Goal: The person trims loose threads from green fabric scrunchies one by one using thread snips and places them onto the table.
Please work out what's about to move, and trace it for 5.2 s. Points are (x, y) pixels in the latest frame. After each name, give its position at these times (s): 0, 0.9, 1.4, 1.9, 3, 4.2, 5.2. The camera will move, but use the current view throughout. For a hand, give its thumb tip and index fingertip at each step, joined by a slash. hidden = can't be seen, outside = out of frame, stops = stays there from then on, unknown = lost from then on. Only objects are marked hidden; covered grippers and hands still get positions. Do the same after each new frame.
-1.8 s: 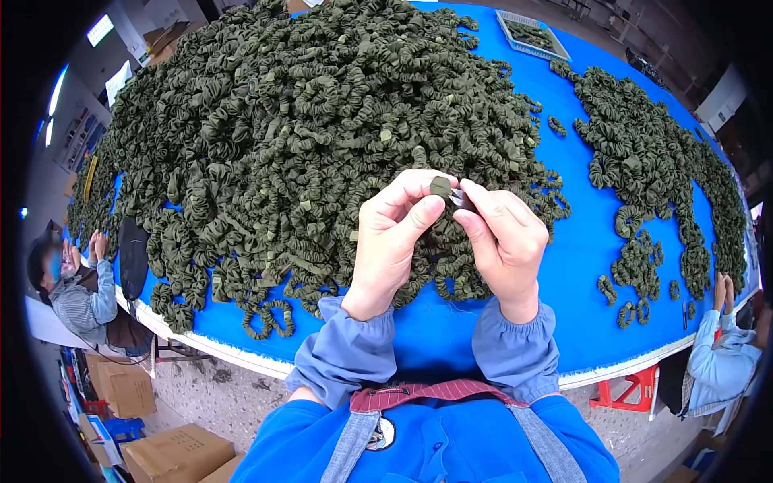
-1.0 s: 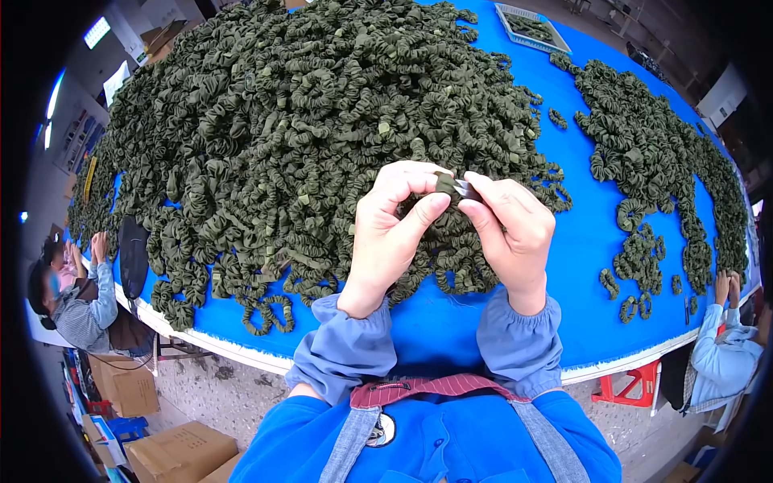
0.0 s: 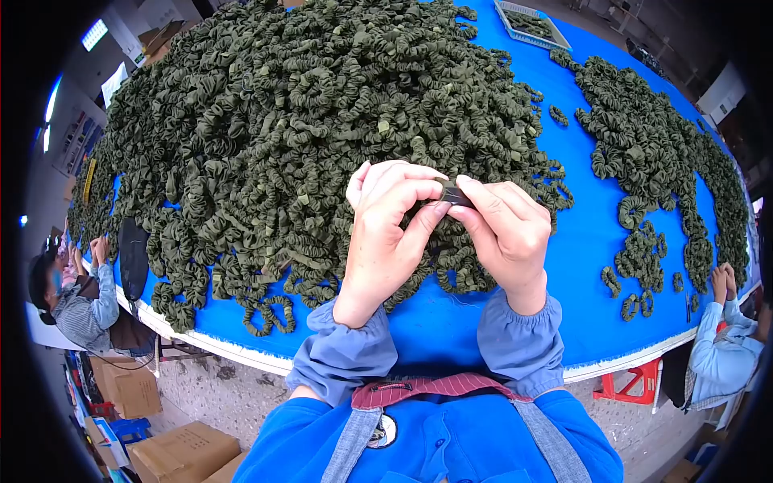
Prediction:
thread snips with red handle: (483, 192) (518, 188) (486, 186) (474, 188) (520, 172) (490, 210) (516, 199)
green fabric scrunchie: (443, 191) (474, 193) (453, 182) (449, 182) (446, 178) (666, 344) (666, 344)
green fabric scrunchie: hidden hidden hidden hidden hidden (438, 173) (472, 217)
left hand: (445, 210)/(444, 200) (446, 202)/(447, 195) (454, 200)/(459, 189) (448, 196)/(453, 184) (454, 197)/(458, 189) (435, 197)/(427, 183) (451, 221)/(457, 208)

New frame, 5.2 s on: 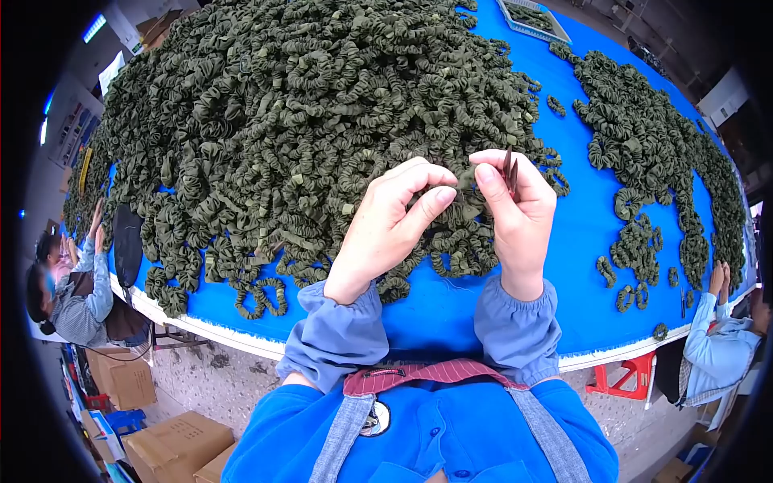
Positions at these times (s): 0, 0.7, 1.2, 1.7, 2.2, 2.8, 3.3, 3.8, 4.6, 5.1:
thread snips with red handle: (511, 176) (495, 181) (463, 175) (460, 171) (461, 167) (454, 173) (457, 171) (458, 169) (505, 153) (498, 178)
green fabric scrunchie: (466, 193) (443, 173) (443, 171) (446, 168) (428, 158) (430, 162) (436, 165) (445, 171) (459, 180) (466, 184)
left hand: (445, 197)/(452, 185) (430, 166)/(457, 162) (431, 175)/(438, 161) (437, 180)/(440, 164) (414, 162)/(433, 147) (413, 164)/(437, 151) (420, 168)/(442, 154) unknown
right hand: (478, 171)/(472, 159) (458, 179)/(461, 165) (456, 191)/(463, 161) (463, 183)/(468, 159) (456, 185)/(463, 158) (449, 187)/(457, 157) (451, 186)/(462, 155) (452, 183)/(462, 153) (487, 163)/(490, 143) (476, 193)/(478, 179)

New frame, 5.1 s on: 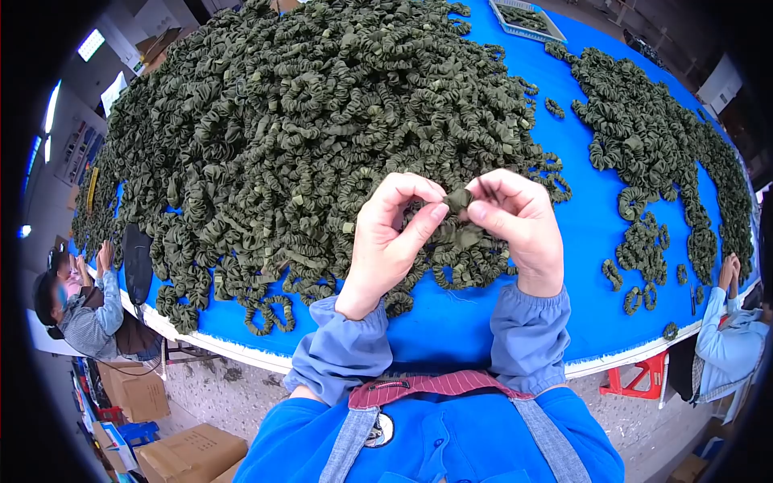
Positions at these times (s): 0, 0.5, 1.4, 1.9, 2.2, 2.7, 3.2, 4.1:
thread snips with red handle: (489, 193) (436, 244) (470, 188) (467, 156) (465, 140) (462, 118) (498, 143) (477, 211)
green fabric scrunchie: (457, 202) (411, 192) (425, 189) (616, 212) hidden hidden hidden hidden
green fabric scrunchie: hidden hidden hidden hidden hidden (428, 139) (458, 187) (441, 204)
left hand: (436, 207)/(444, 195) (416, 202)/(422, 191) (429, 214)/(433, 196) (389, 172)/(386, 161) (402, 169)/(394, 157) (402, 176)/(395, 151) (448, 213)/(447, 189) (446, 222)/(435, 204)
right hand: (468, 210)/(469, 196) (435, 230)/(426, 210) (438, 212)/(449, 182) (617, 204)/(623, 197) (608, 195)/(616, 187) (439, 123)/(448, 107) (471, 142)/(466, 126) (466, 229)/(466, 193)

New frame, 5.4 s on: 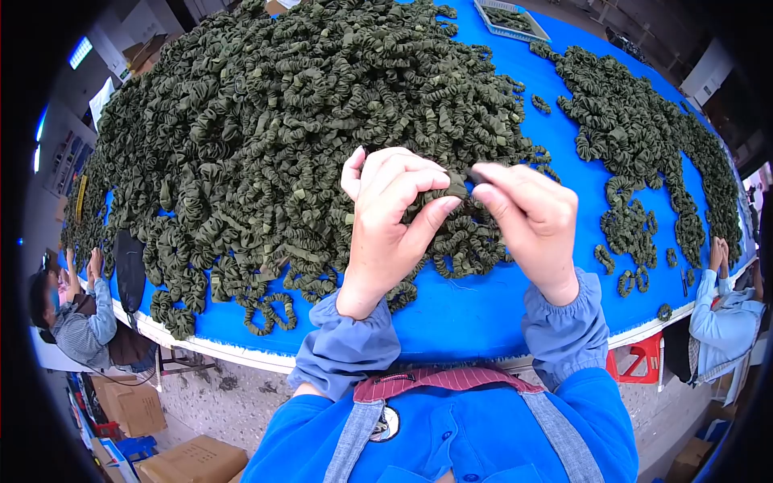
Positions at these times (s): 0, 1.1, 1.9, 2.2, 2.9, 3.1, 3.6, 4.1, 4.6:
thread snips with red handle: (479, 180) (469, 197) (496, 190) (487, 200) (514, 159) (497, 163) (443, 168) (409, 172) (496, 215)
green fabric scrunchie: hidden hidden hidden hidden hidden hidden hidden (390, 160) (435, 196)
left hand: (453, 203)/(448, 189) (456, 214)/(451, 198) (455, 214)/(449, 194) (459, 215)/(460, 192) (453, 203)/(459, 195) (444, 191)/(454, 187) (358, 154)/(361, 139) (370, 159)/(377, 136) (426, 165)/(429, 148)
right hand: (484, 193)/(484, 169) (475, 213)/(473, 178) (485, 205)/(488, 172) (463, 204)/(470, 180) (484, 164)/(481, 157) (471, 170)/(466, 164) (637, 198)/(644, 196) (419, 172)/(411, 152) (452, 213)/(445, 183)

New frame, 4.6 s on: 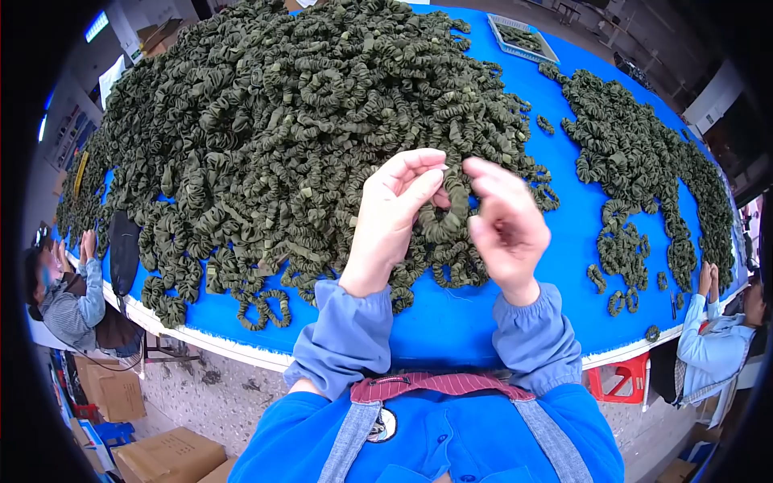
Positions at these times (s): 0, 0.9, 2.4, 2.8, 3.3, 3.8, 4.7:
thread snips with red handle: (502, 227) (527, 196) (524, 181) (529, 187) (518, 185) (521, 179) (479, 191)
green fabric scrunchie: (444, 205) (468, 185) (468, 180) (481, 176) (471, 193) (474, 196) (464, 186)
left hand: (439, 175)/(442, 158) (415, 171)/(437, 166) (442, 188)/(453, 173) (453, 195)/(461, 176) (454, 197)/(458, 171) (461, 206)/(471, 193) (460, 203)/(470, 185)
right hand: (459, 223)/(457, 193) (489, 189)/(494, 168) (492, 176)/(493, 155) (489, 178)/(496, 161) (480, 186)/(482, 159) (488, 177)/(481, 175) (476, 206)/(482, 177)

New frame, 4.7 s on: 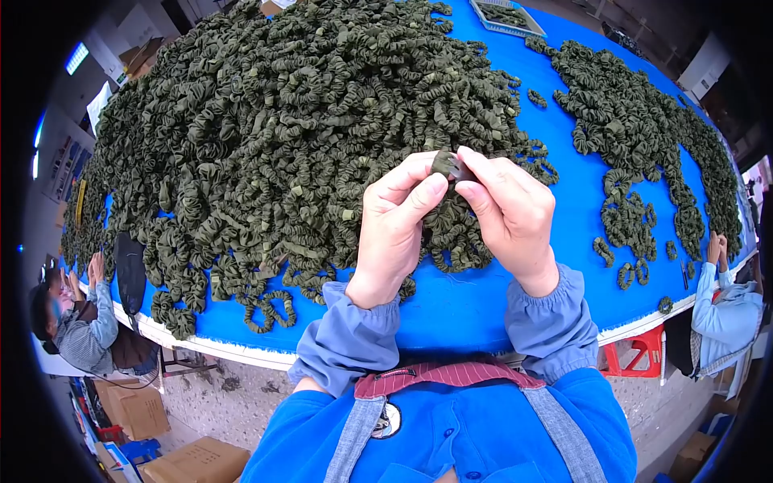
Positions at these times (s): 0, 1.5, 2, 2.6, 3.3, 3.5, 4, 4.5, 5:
thread snips with red handle: (461, 170) (486, 173) (499, 219) (486, 197) (501, 222) (576, 217) (612, 213) (505, 172) (490, 165)
green fabric scrunchie: (444, 167) (455, 182) (468, 186) (444, 182) (477, 200) (555, 206) hidden hidden hidden
green fabric scrunchie: hidden hidden hidden hidden hidden hidden (421, 150) (440, 163) (448, 166)
left hand: (442, 184)/(451, 165) (440, 184)/(451, 174) (445, 194)/(453, 187) (443, 203)/(444, 190) (473, 208)/(477, 192) (461, 194)/(460, 180) (416, 170)/(411, 158) (432, 185)/(436, 167) (445, 197)/(443, 177)
right hand: (460, 186)/(463, 155) (467, 183)/(456, 167) (472, 194)/(478, 177) (466, 217)/(473, 180) (466, 220)/(485, 187) (561, 206)/(571, 190) (598, 202)/(598, 193) (467, 172)/(466, 142) (466, 178)/(471, 143)

